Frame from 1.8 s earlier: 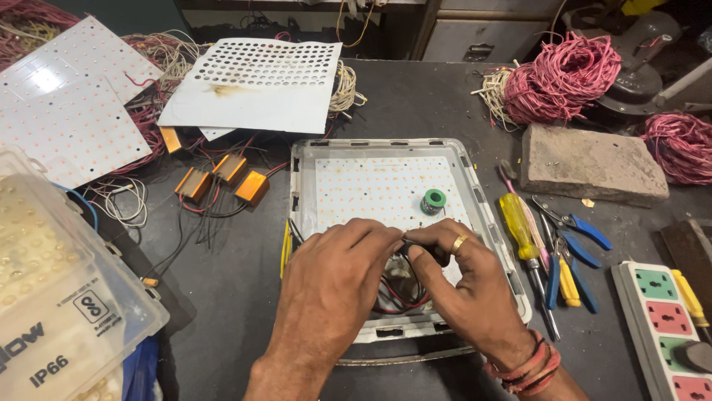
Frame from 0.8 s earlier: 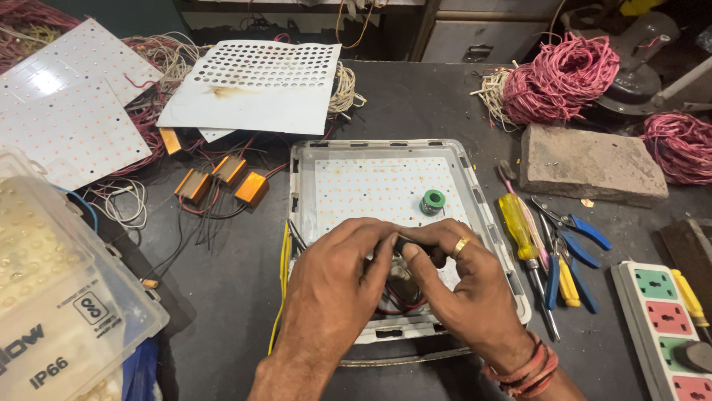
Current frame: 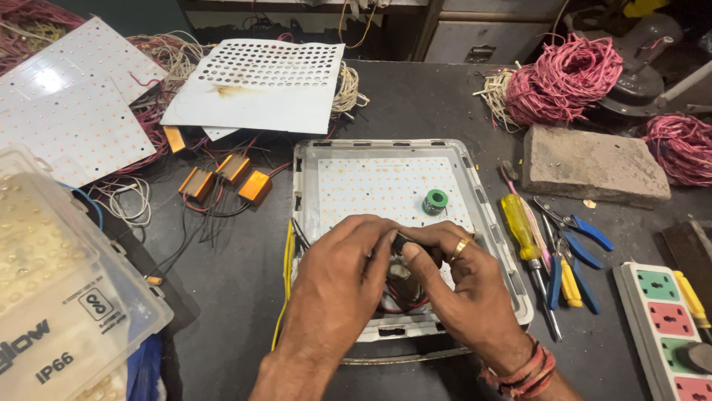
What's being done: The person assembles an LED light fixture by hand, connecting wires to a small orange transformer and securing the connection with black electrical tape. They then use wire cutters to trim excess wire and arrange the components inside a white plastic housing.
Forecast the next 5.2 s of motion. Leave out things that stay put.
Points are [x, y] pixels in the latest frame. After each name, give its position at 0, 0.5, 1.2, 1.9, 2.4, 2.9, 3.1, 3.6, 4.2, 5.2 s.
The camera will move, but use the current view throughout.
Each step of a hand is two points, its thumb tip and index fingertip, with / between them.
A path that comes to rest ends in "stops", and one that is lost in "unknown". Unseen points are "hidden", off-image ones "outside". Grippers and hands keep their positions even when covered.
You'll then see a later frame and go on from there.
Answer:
left hand: [389, 242]/[390, 228] [388, 241]/[391, 228] [388, 240]/[387, 231] [387, 233]/[384, 222] [383, 221]/[381, 224] [386, 225]/[378, 223] [385, 219]/[378, 221] [392, 220]/[394, 217] [329, 193]/[348, 203] [266, 183]/[270, 172]
right hand: [410, 255]/[402, 239] [411, 255]/[401, 239] [411, 255]/[401, 240] [409, 254]/[402, 235] [412, 250]/[415, 252] [414, 254]/[417, 258] [416, 251]/[416, 257] [414, 253]/[410, 254] [419, 246]/[417, 243] [423, 247]/[411, 244]

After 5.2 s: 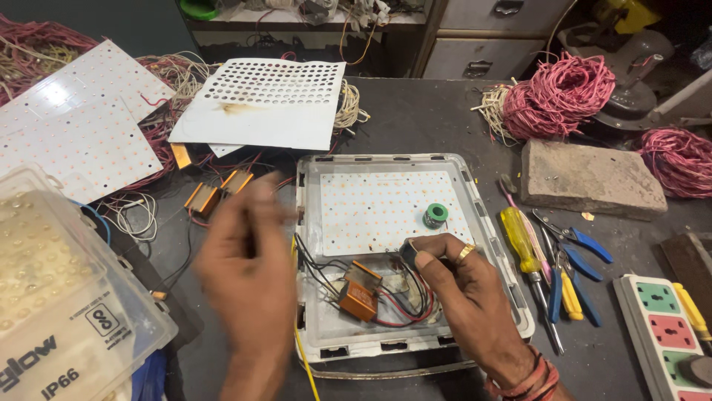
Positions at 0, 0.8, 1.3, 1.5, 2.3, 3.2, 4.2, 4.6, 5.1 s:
black electrical tape roll: [411, 254] [406, 258] [403, 258] [415, 254] [418, 243] [415, 241] [416, 272] [416, 273] [425, 228]
yellow wires spliced to black leads: [297, 306] [297, 306] [297, 306] [297, 306] [316, 270] [354, 253] [366, 254] [364, 250] [374, 257]
left hand: [270, 199]/[274, 187] [391, 241]/[381, 240] [393, 246]/[386, 248] [348, 220]/[355, 231] [326, 252]/[311, 241] [376, 251]/[374, 234] [386, 255]/[383, 229] [386, 247]/[382, 235] [393, 258]/[398, 246]
right hand: [424, 260]/[412, 257] [427, 271]/[423, 277] [415, 266]/[409, 265] [428, 259]/[427, 266] [428, 255]/[427, 257] [417, 252]/[418, 256] [413, 250]/[401, 247] [419, 246]/[413, 259] [461, 236]/[418, 221]

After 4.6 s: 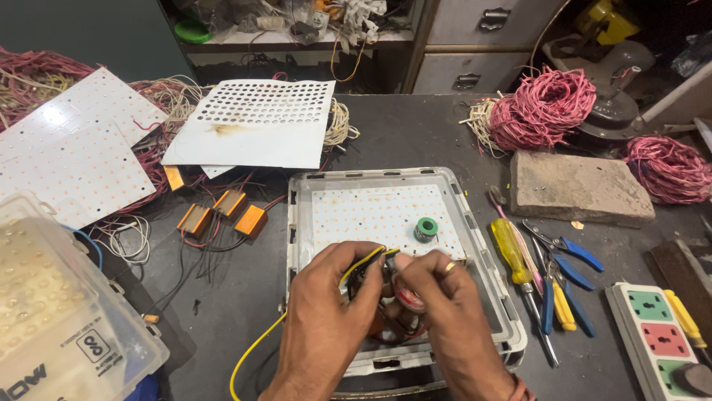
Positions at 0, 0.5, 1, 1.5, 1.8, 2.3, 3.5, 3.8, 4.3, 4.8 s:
black electrical tape roll: [407, 290] [414, 246] [408, 243] [393, 263] [390, 263] [396, 271] [409, 244] [397, 259] [392, 266] [392, 265]
left hand: [376, 266]/[372, 253] [383, 276]/[388, 264] [392, 274]/[388, 268] [380, 260]/[377, 248] [372, 259]/[371, 255] [369, 265]/[376, 253] [393, 277]/[389, 275] [381, 265]/[377, 260] [380, 257]/[375, 253] [388, 258]/[379, 255]
right hand: [409, 263]/[404, 276] [449, 253]/[408, 238] [433, 262]/[395, 245] [407, 270]/[393, 270] [401, 271]/[387, 280] [414, 264]/[394, 281] [436, 252]/[395, 244] [418, 265]/[396, 260] [400, 274]/[385, 273] [395, 281]/[385, 270]

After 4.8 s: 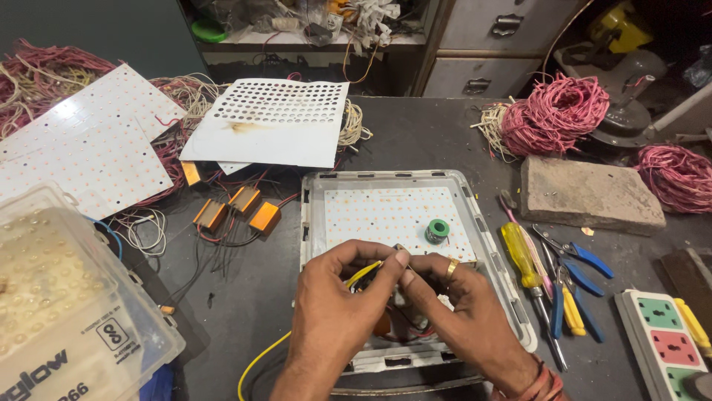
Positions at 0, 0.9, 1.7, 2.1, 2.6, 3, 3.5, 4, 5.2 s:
black electrical tape roll: [403, 267] [431, 259] [404, 241] [399, 249] [402, 258] [390, 279] [424, 264] [411, 243] [422, 243]
yellow wires spliced to black leads: [358, 275] [374, 283] [361, 277] [359, 272] [371, 265] [352, 265] [373, 282] [364, 275] [366, 277]
left hand: [400, 260]/[391, 257] [395, 273]/[405, 256] [401, 269]/[398, 256] [394, 257]/[391, 244] [389, 260]/[385, 254] [373, 254]/[367, 242] [390, 273]/[388, 215] [402, 270]/[391, 248] [396, 279]/[398, 264]
right hand: [406, 283]/[395, 272] [463, 242]/[457, 244] [426, 268]/[415, 245] [409, 283]/[402, 243] [403, 282]/[400, 252] [390, 301]/[380, 274] [451, 245]/[437, 249] [415, 281]/[414, 251] [450, 266]/[440, 228]

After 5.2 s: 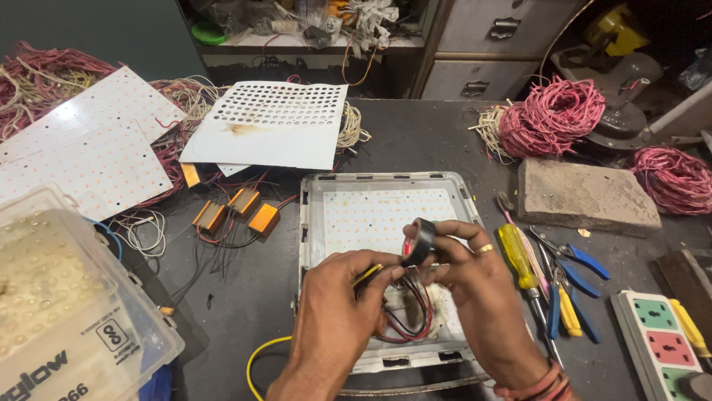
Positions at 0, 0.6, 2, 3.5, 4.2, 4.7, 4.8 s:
black electrical tape roll: [418, 243] [410, 254] [403, 279] [414, 292] [446, 258] [440, 254] [435, 256]
yellow wires spliced to black leads: [363, 276] [364, 276] [360, 271] [380, 279] [371, 269] [337, 270] [340, 275]
left hand: [393, 278]/[395, 264] [395, 265]/[395, 248] [384, 258]/[385, 255] [402, 266]/[399, 264] [401, 258]/[391, 252] [357, 259]/[348, 252] [365, 260]/[356, 253]
right hand: [446, 265]/[437, 228] [407, 284]/[402, 258] [390, 290]/[395, 260] [410, 302]/[415, 305] [462, 259]/[442, 253] [465, 248]/[444, 259] [461, 249]/[438, 258]

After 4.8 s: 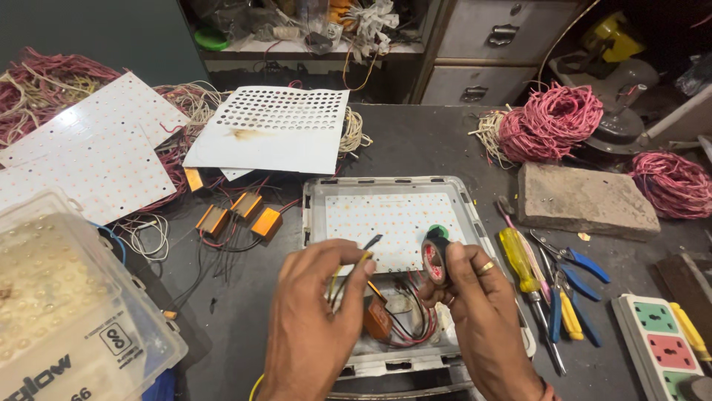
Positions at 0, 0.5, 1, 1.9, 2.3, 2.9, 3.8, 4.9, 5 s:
black electrical tape roll: [436, 260] [405, 267] [401, 274] [418, 266] [415, 254] [402, 268] [411, 261] [402, 279] [414, 277]
yellow wires spliced to black leads: [342, 278] [352, 284] [352, 282] [363, 280] [374, 279] [363, 288] [379, 282] [362, 281] [367, 278]
left hand: [367, 263]/[357, 256] [386, 271]/[388, 246] [387, 276]/[385, 253] [385, 286]/[390, 276] [402, 294]/[398, 278] [389, 268]/[380, 270] [400, 286]/[388, 252] [387, 266]/[384, 258] [388, 269]/[386, 241]
right hand: [461, 253]/[439, 261] [417, 281]/[408, 268] [412, 284]/[401, 277] [453, 273]/[410, 263] [443, 279]/[417, 252] [403, 288]/[391, 274] [453, 257]/[413, 259] [413, 290]/[402, 300] [431, 271]/[406, 287]

